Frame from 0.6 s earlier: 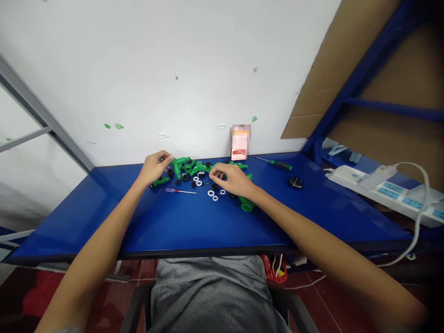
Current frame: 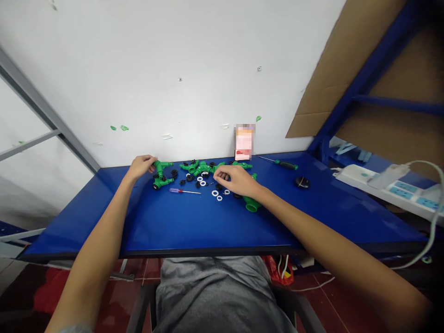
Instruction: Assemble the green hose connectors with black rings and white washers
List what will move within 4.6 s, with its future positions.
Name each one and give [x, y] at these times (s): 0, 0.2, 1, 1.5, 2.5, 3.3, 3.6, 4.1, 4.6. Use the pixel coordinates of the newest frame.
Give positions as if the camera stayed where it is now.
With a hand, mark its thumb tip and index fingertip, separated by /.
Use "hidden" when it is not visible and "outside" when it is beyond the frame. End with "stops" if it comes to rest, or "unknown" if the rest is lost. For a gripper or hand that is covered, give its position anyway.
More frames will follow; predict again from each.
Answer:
green Y-shaped hose connector: [161, 167] [160, 172] [158, 174] [158, 174] [158, 174] [174, 157] [207, 176] [203, 204] [204, 204]
left hand: [159, 159]/[157, 164] [161, 164]/[157, 170] [164, 162]/[163, 166] [177, 180]/[182, 176] [156, 158]/[157, 161] [170, 147]/[170, 147] [197, 173]/[202, 170] [186, 178]/[186, 183] [197, 186]/[199, 183]
right hand: [216, 178]/[216, 181] [217, 178]/[215, 182] [216, 178]/[215, 181] [221, 173]/[219, 176] [224, 175]/[220, 170] [219, 172]/[217, 165] [205, 189]/[202, 168] [207, 205]/[202, 200] [215, 180]/[210, 182]

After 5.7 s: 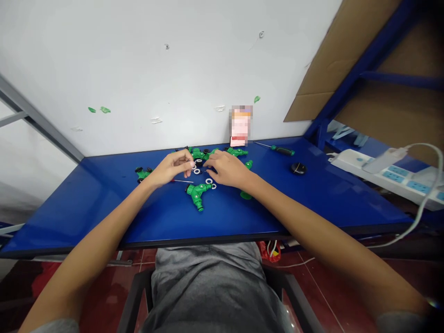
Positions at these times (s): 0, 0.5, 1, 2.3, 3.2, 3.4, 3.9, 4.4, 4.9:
green Y-shaped hose connector: [197, 193] [195, 190] [212, 166] [211, 167] [208, 168] [210, 168] [214, 164] [217, 164] [219, 165]
small black valve knob: [194, 166] [197, 173] [201, 161] [201, 161] [200, 161] [199, 162] [191, 155] [199, 157] [201, 159]
left hand: [197, 165]/[192, 167] [198, 176]/[197, 174] [202, 158]/[200, 156] [199, 162]/[200, 164] [200, 163]/[197, 164] [196, 165]/[197, 168] [192, 158]/[189, 158] [197, 156]/[196, 156] [201, 159]/[199, 159]
right hand: [208, 170]/[204, 169] [203, 188]/[200, 184] [209, 152]/[213, 156] [207, 154]/[211, 159] [205, 156]/[211, 159] [205, 156]/[210, 159] [212, 149]/[212, 155] [210, 146]/[205, 157] [211, 149]/[204, 151]

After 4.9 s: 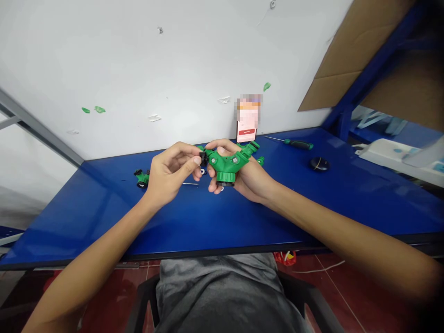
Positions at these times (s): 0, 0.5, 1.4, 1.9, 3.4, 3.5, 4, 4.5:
green Y-shaped hose connector: [226, 166] [233, 176] [233, 180] [232, 176] [231, 175] [229, 174] [228, 170] [227, 170]
small black valve knob: [203, 159] [206, 165] [209, 171] [207, 167] [210, 166] [210, 166] [210, 164] [210, 162]
left hand: [204, 159]/[201, 159] [204, 164]/[203, 161] [206, 170]/[206, 168] [205, 168]/[202, 165] [208, 174]/[209, 166] [209, 176]/[209, 165] [207, 171]/[211, 170] [208, 169]/[207, 155]
right hand: [216, 147]/[207, 149] [226, 151]/[218, 158] [228, 157]/[218, 162] [224, 152]/[214, 156] [222, 152]/[215, 156] [221, 151]/[214, 156] stops

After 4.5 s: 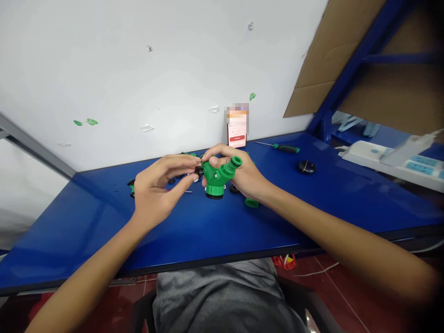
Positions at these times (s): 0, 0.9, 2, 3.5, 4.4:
green Y-shaped hose connector: [216, 178] [216, 185] [206, 181] [207, 181] [215, 168]
small black valve knob: [199, 171] [199, 174] [198, 170] [199, 170] [211, 156]
left hand: [198, 178]/[196, 164] [197, 178]/[199, 176] [197, 175]/[197, 173] [195, 174]/[195, 178] [191, 174]/[193, 169]
right hand: [208, 158]/[203, 162] [207, 166]/[206, 164] [200, 169]/[207, 155] [197, 170]/[198, 167] [211, 152]/[211, 156]

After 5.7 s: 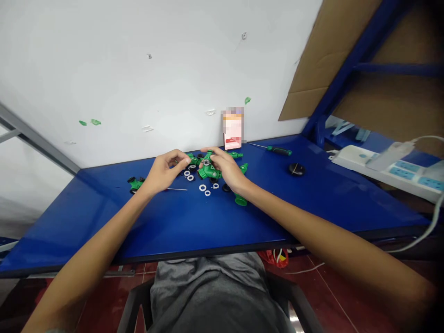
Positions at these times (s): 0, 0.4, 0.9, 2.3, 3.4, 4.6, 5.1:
green Y-shaped hose connector: [209, 170] [206, 173] [207, 172] [207, 173] [205, 182] [202, 189] [202, 187]
small black valve knob: [206, 162] [203, 165] [203, 165] [204, 162] [202, 170] stops
left hand: [190, 159]/[188, 163] [206, 168]/[196, 175] [205, 168]/[196, 175] [200, 170]/[206, 170] [203, 169]/[200, 171] [201, 174]/[198, 177] [198, 174]/[199, 173]
right hand: [209, 156]/[200, 153] [207, 158]/[198, 156] [207, 160]/[198, 155] [206, 159]/[198, 157] [202, 171]/[193, 166] [195, 185]/[197, 177] [195, 182]/[198, 175]

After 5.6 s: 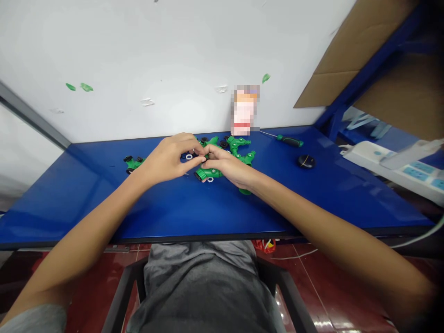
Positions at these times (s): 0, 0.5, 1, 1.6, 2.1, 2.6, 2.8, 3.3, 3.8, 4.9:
green Y-shaped hose connector: [207, 173] [206, 173] [206, 174] [206, 173] [209, 171] [208, 171] [208, 170] [208, 171] [207, 172] [201, 181]
small black valve knob: [207, 157] [206, 159] [203, 160] [202, 159] [205, 157] [207, 156] [207, 155] [206, 158] [205, 158] [199, 167]
small screwdriver with purple and red handle: [186, 174] [186, 174] [186, 174] [186, 174] [168, 169] [171, 112] [173, 115] [187, 132] [188, 139] [179, 149]
left hand: [203, 158]/[204, 159] [201, 158]/[201, 162] [200, 160]/[205, 162] [193, 157]/[199, 154] [156, 172]/[156, 171] [165, 108]/[161, 110] [170, 108]/[162, 114] [190, 126]/[183, 128] [193, 133]/[189, 131] [192, 140]/[195, 129]
right hand: [200, 167]/[202, 159] [200, 169]/[202, 160] [198, 169]/[202, 160] [199, 168]/[201, 158] [200, 165]/[204, 155] [199, 165]/[205, 155] [199, 165]/[205, 155] [198, 167]/[204, 157] [198, 167]/[203, 157] [191, 177]/[197, 166]

